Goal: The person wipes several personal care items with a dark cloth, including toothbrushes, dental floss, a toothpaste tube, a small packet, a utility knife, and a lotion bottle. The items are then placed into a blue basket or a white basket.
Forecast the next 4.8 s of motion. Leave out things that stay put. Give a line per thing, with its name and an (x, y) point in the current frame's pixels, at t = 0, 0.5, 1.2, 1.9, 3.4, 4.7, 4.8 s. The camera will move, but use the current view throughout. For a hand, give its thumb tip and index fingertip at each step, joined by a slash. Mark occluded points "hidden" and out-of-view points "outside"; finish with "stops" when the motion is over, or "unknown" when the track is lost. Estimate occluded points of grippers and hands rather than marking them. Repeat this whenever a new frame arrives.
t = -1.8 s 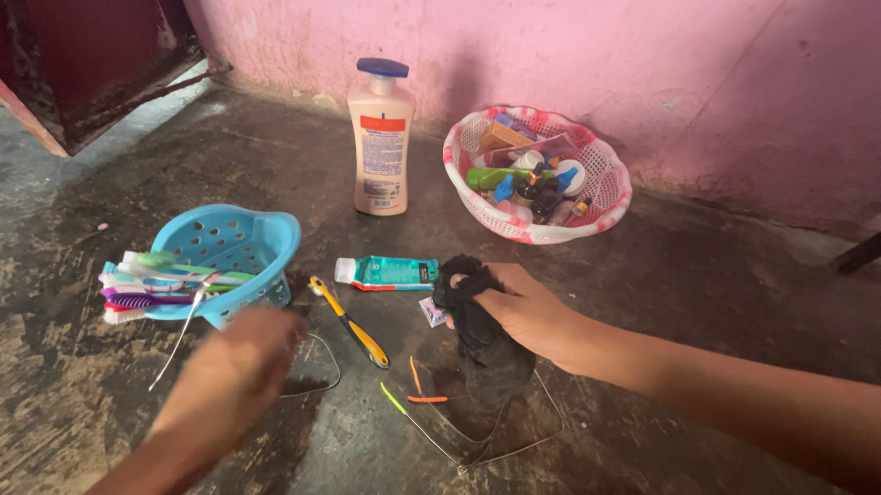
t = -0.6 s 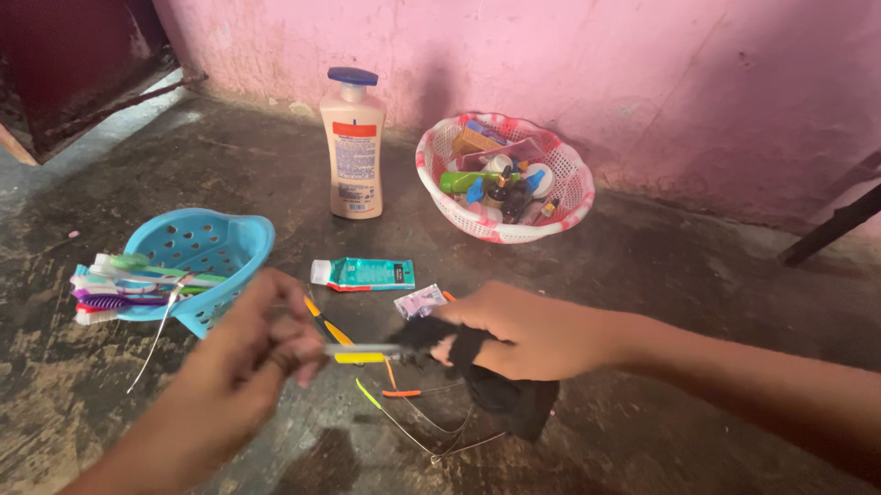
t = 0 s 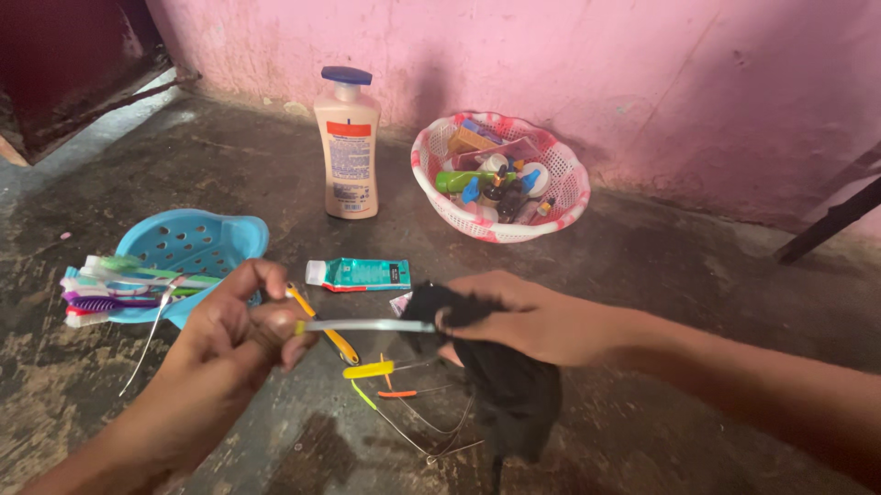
dark cloth: (498, 368) (478, 364) (476, 334) (491, 341) (483, 343) (512, 392) (492, 399)
yellow-tipped tongue cleaner: (365, 330) (341, 295) (199, 264) hidden (236, 322) stops
light orange-tipped tongue cleaner: (416, 412) (416, 412) (416, 412) (416, 412) (455, 354) (413, 335) (424, 327)
left hand: (293, 325)/(285, 309) (334, 272)/(331, 329) (162, 211)/(187, 239) (279, 305)/(256, 249) (437, 360)/(428, 356) (372, 339)/(366, 356) (412, 313)/(413, 342)
right hand: (442, 327)/(442, 350) (423, 327)/(427, 348) (461, 316)/(447, 313) (465, 315)/(448, 310) (476, 344)/(457, 324) (447, 321)/(442, 362) (431, 326)/(421, 361)

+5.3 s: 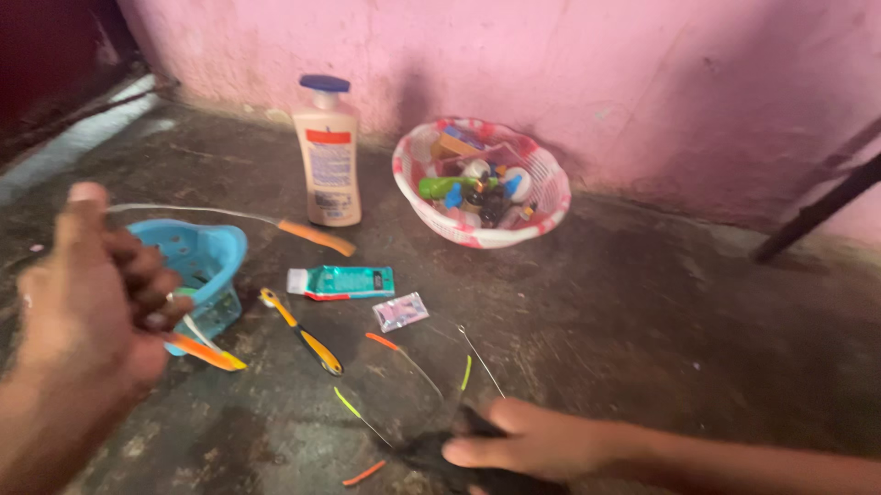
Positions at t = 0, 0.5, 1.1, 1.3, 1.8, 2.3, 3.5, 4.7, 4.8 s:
dark cloth: (468, 461) (457, 335) (469, 342) (479, 343) (501, 359) (498, 358) (477, 369) (511, 363) (443, 343)
light orange-tipped tongue cleaner: (186, 254) (180, 286) (195, 332) (208, 342) stops
green-tipped tongue cleaner: (396, 433) (396, 433) (396, 433) (396, 433) (396, 433) (425, 448) (396, 337) (270, 343) (333, 300)
left hand: (91, 192)/(107, 261) (156, 236)/(176, 243) (209, 312)/(180, 293) (294, 354)/(292, 318) (363, 474)/(379, 434) (335, 442)/(370, 416) (329, 333)/(331, 339) (242, 281)/(263, 294) (296, 284)/(318, 296)
right hand: (455, 455)/(470, 467) (417, 280)/(420, 323) (432, 283)/(429, 324) (441, 289)/(442, 332) (468, 291)/(463, 331) (474, 292)/(460, 336) (436, 368)/(434, 341) (462, 322)/(462, 345) (404, 319)/(414, 329)

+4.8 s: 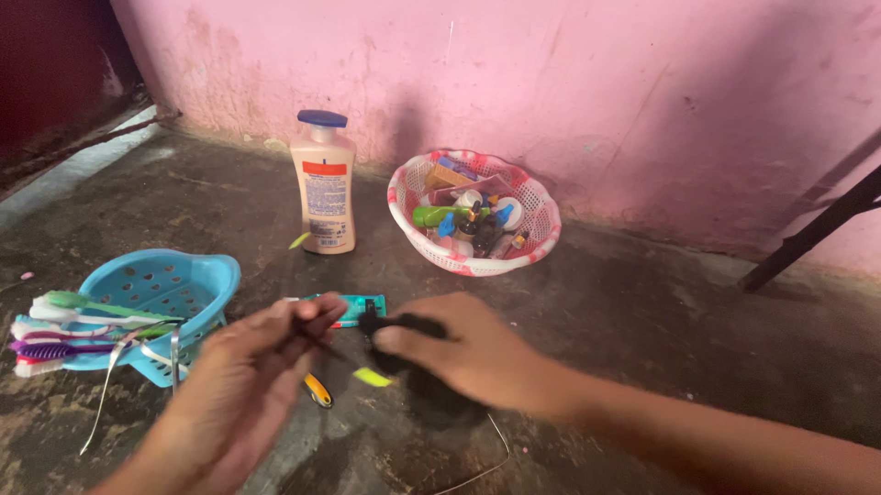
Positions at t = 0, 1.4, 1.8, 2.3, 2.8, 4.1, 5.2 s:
dark cloth: (427, 368) (450, 362) (485, 365) (512, 362) (484, 407) (436, 354) (470, 324)
green-tipped tongue cleaner: (317, 330) (199, 390) (184, 397) stops
red-orange-tipped tongue cleaner: (423, 437) (423, 437) (423, 437) (425, 382) (450, 373) (384, 371) (151, 320)
left hand: (281, 311)/(303, 324) (217, 346)/(168, 328) (405, 468)/(404, 432) (391, 435)/(420, 412) (417, 380)/(418, 367) (336, 381)/(331, 421) (118, 259)/(150, 273)
right hand: (388, 345)/(398, 354) (408, 331)/(413, 346) (460, 297)/(450, 331) (492, 300)/(483, 334) (452, 399)/(457, 389) (454, 366)/(449, 347) (469, 294)/(466, 302)

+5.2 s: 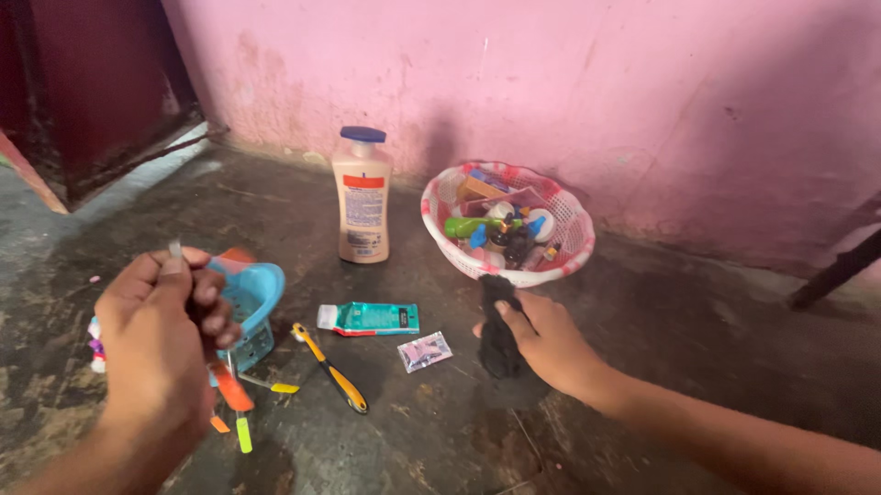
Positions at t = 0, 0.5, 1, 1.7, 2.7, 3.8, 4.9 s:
dark cloth: (500, 333) (484, 341) (520, 340) (564, 343) (521, 393) (415, 412) (517, 412)
red-orange-tipped tongue cleaner: (213, 316) (216, 347) (223, 384) stops
plain metal tongue cleaner: (530, 461) (530, 461) (530, 461) (530, 461) (490, 469) (289, 383) (350, 294)
left hand: (178, 259)/(205, 272) (209, 301)/(228, 303) (255, 317)/(224, 273) outside/(474, 462) (389, 480)/(404, 461) (352, 374)/(349, 360) (291, 288)/(303, 322)
right hand: (499, 302)/(496, 310) (478, 303)/(486, 306) (512, 300)/(505, 319) (573, 295)/(558, 319) (504, 352)/(513, 332) (374, 399)/(398, 381) (475, 377)/(465, 399)

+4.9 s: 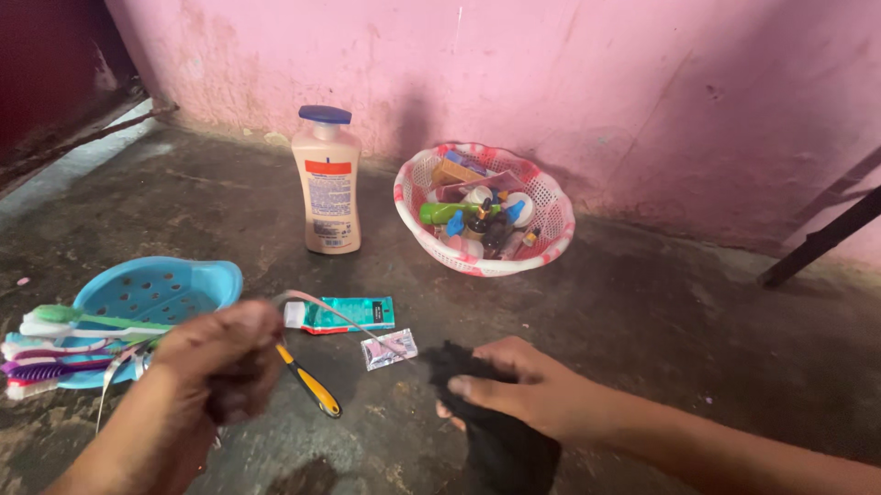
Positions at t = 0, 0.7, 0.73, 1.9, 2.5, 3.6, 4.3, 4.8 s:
dark cloth: (498, 419) (498, 336) (494, 335) (450, 352) (441, 396) (417, 422) (417, 449) (433, 404)
plain metal tongue cleaner: (310, 309) (124, 351) (125, 350) (121, 411) stops
yellow and black toothbrush: (303, 374) (303, 374) (303, 374) (312, 381) (401, 424) (360, 359) (334, 358) (282, 414)
left hand: (248, 298)/(265, 335) (108, 263)/(126, 301) (115, 263)/(134, 300) (293, 392)/(316, 364) (395, 493)/(398, 466) (354, 336)/(348, 360) (281, 277)/(295, 292) (300, 334)/(316, 357)
right hand: (453, 385)/(444, 408) (482, 295)/(480, 326) (475, 296)/(475, 327) (430, 306)/(426, 333) (387, 365)/(387, 384) (370, 391)/(382, 386) (366, 396)/(357, 432) (404, 371)/(400, 360)

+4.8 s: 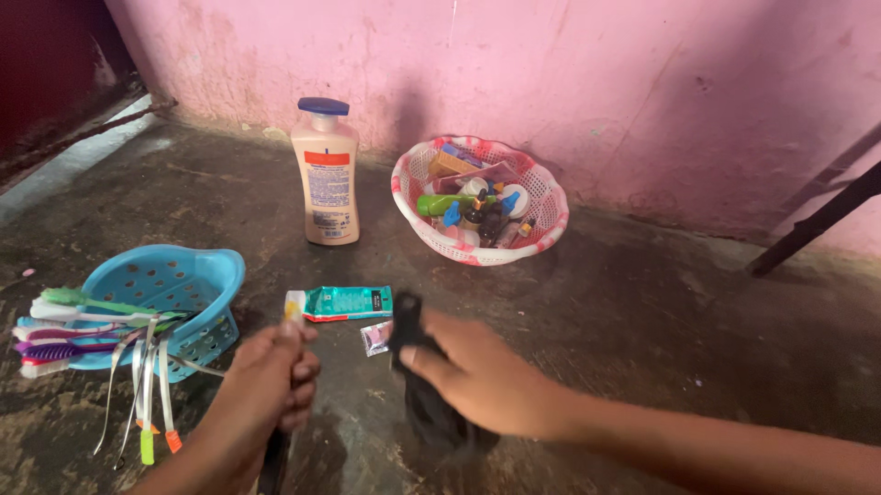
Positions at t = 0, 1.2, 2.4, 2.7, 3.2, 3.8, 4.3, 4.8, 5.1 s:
dark cloth: (429, 385) (450, 322) (412, 275) (371, 385) (295, 335) (421, 278) (432, 280) (401, 299) (408, 287)
yellow and black toothbrush: (284, 399) hidden (190, 299) stops
small sachet: (377, 338) (377, 338) (413, 354) (275, 275) hidden hidden (163, 296) stops
teal toothpaste tube: (341, 302) (341, 302) (341, 302) (341, 302) (341, 302) (341, 302) (356, 298) (409, 368) (396, 341)
left hand: (299, 322)/(316, 345) (172, 280)/(205, 246) (385, 334)/(400, 329) (254, 281)/(279, 272) (254, 267)/(307, 295) (206, 277)/(184, 231) (323, 331)/(327, 296) (404, 344)/(400, 343) (370, 356)/(376, 342)
right hand: (401, 354)/(398, 344) (429, 286)/(430, 294) (397, 276)/(412, 255) (394, 399)/(367, 365) (268, 362)/(266, 309) (429, 256)/(423, 249) (441, 256)/(440, 260) (423, 303)/(408, 275) (443, 300)/(432, 283)

